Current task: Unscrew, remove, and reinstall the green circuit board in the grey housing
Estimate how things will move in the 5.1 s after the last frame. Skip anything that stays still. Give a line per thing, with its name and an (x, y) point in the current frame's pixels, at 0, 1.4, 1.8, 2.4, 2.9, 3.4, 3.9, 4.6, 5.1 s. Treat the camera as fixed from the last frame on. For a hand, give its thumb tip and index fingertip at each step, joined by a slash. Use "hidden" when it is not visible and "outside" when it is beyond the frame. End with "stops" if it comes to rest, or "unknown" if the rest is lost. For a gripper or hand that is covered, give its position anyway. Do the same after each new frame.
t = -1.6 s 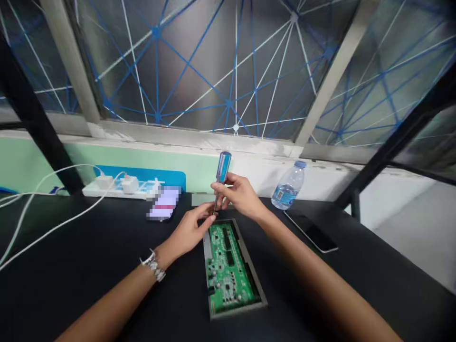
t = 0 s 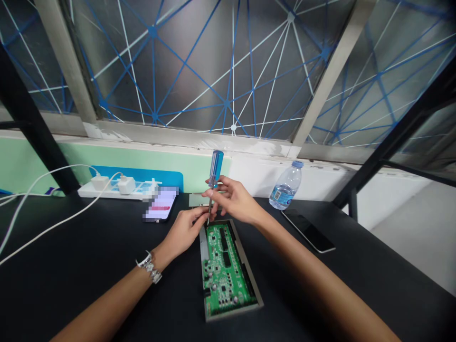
blue-handled screwdriver: (213, 185) (213, 184) (213, 185) (214, 187) (211, 185) (213, 187) (212, 186) (257, 208) (253, 216)
left hand: (210, 214)/(217, 213) (212, 217)/(213, 215) (212, 214)/(213, 216) (217, 216)/(217, 218) (211, 214)/(212, 215) (217, 214)/(218, 219) (205, 213)/(207, 214) (197, 238)/(199, 236) (199, 235)/(202, 239)
right hand: (208, 192)/(207, 187) (211, 200)/(212, 199) (205, 205)/(203, 200) (205, 203)/(211, 202) (205, 201)/(204, 199) (203, 200)/(208, 202) (205, 203)/(205, 201) (240, 213)/(240, 215) (239, 219)/(241, 220)

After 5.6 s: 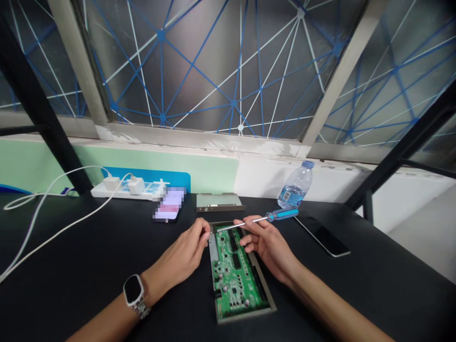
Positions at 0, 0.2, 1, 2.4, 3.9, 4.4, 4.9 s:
small metal screw: (210, 234) (211, 233) (189, 233) hidden (187, 232) hidden hidden
left hand: (207, 234)/(209, 238) (207, 235)/(209, 239) (184, 230)/(187, 234) (195, 223)/(199, 225) (185, 232)/(191, 232) (186, 233)/(193, 237) (189, 225)/(195, 230)

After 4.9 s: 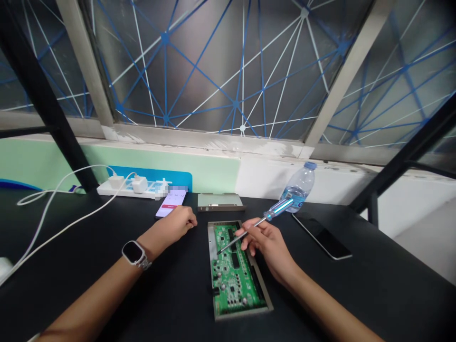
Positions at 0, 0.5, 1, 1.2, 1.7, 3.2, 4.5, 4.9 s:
blue-handled screwdriver: (262, 220) (277, 215) (264, 225) (263, 226) (253, 215) stops
green circuit board: (235, 270) (235, 270) (233, 259) (233, 259) (233, 261) (224, 241) (228, 224) (229, 236)
grey metal housing: (238, 270) (238, 270) (237, 259) stops
left hand: (189, 224)/(195, 229) (210, 223)/(213, 220) (220, 215)/(223, 219) (220, 220)/(228, 213) (224, 226)/(230, 224) (222, 218)/(226, 210) (212, 217)/(198, 230) (216, 220)/(208, 236)
right hand: (245, 223)/(245, 229) (260, 213)/(255, 219) (257, 227)/(264, 237) (263, 233)/(268, 238) (248, 233)/(257, 241) (224, 226)/(232, 244) (258, 210)/(246, 239) (233, 239)/(234, 236)

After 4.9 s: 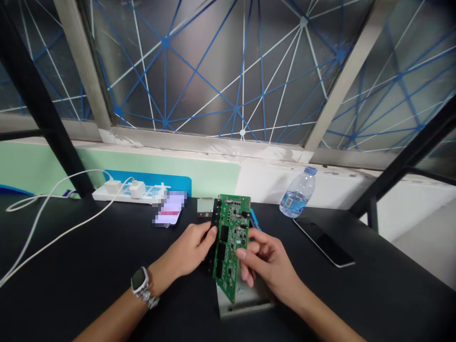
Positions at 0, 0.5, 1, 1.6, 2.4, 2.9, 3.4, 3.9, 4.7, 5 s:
green circuit board: (231, 245) (230, 236) (222, 240) (233, 249) (230, 230) (227, 223) (223, 240) (231, 241) (231, 248) (230, 245)
left hand: (217, 228)/(210, 245) (217, 225)/(212, 240) (215, 227)/(218, 236) (225, 232)/(221, 235) (208, 209)/(208, 216) (197, 202)/(205, 216) (208, 211)/(208, 216) (223, 230)/(224, 223) (229, 247)/(225, 208) (228, 242)/(222, 203)
right hand: (237, 250)/(237, 245) (242, 239)/(243, 257) (238, 235)/(246, 242) (231, 254)/(237, 260) (244, 231)/(247, 249) (244, 230)/(244, 240) (254, 237)/(244, 216) (240, 241)/(239, 217) (239, 252)/(238, 213) (239, 249)/(238, 211)

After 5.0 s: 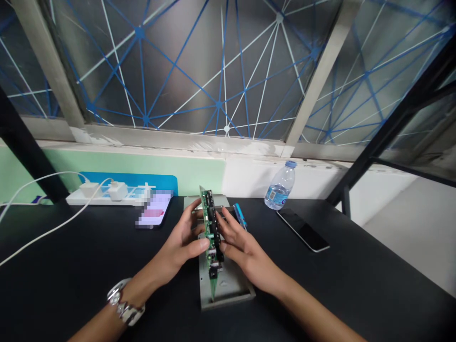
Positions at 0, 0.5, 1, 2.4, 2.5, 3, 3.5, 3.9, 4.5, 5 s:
green circuit board: (212, 240) (209, 232) (210, 230) (216, 252) (214, 250) (219, 235) (216, 232) (218, 243) (212, 237) (215, 222)
left hand: (208, 238)/(204, 200) (209, 234)/(201, 198) (196, 214)/(203, 208) (209, 235)/(211, 216) (208, 231)/(209, 214) (204, 223)/(202, 208) (203, 223)/(203, 208) (215, 237)/(214, 215) (213, 231)/(206, 207) (188, 202)/(195, 223)
right hand: (219, 244)/(221, 206) (215, 269)/(214, 219) (230, 230)/(222, 222) (236, 244)/(240, 207) (234, 249)/(245, 205) (226, 235)/(223, 234) (230, 233)/(242, 240) (223, 243)/(228, 251) (217, 251)/(218, 240) (230, 228)/(228, 239)

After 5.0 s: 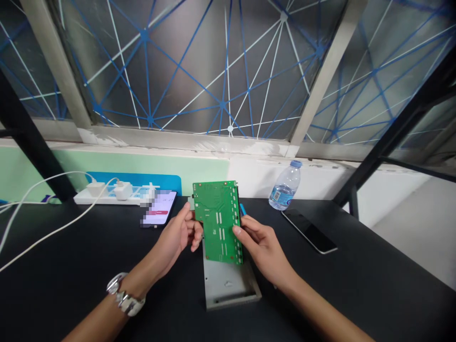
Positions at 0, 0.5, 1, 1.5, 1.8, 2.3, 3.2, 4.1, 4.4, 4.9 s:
green circuit board: (219, 221) (215, 241) (223, 245) (225, 236) (222, 233) (220, 232) (209, 239) (208, 231) (211, 233) (212, 235)
left hand: (193, 201)/(199, 223) (196, 205)/(199, 223) (210, 224)/(215, 222) (218, 236)/(226, 218) (211, 225)/(216, 210) (207, 222)/(209, 217) (211, 227)/(214, 214) (212, 223)/(213, 215) (214, 225)/(214, 215) (216, 230)/(217, 219)
right hand: (234, 228)/(233, 239) (236, 234)/(229, 217) (229, 238)/(224, 216) (231, 234)/(228, 213) (233, 235)/(231, 210) (233, 232)/(233, 207) (219, 289)/(219, 219) (224, 282)/(224, 281) (223, 286)/(226, 289) (222, 288)/(222, 289)

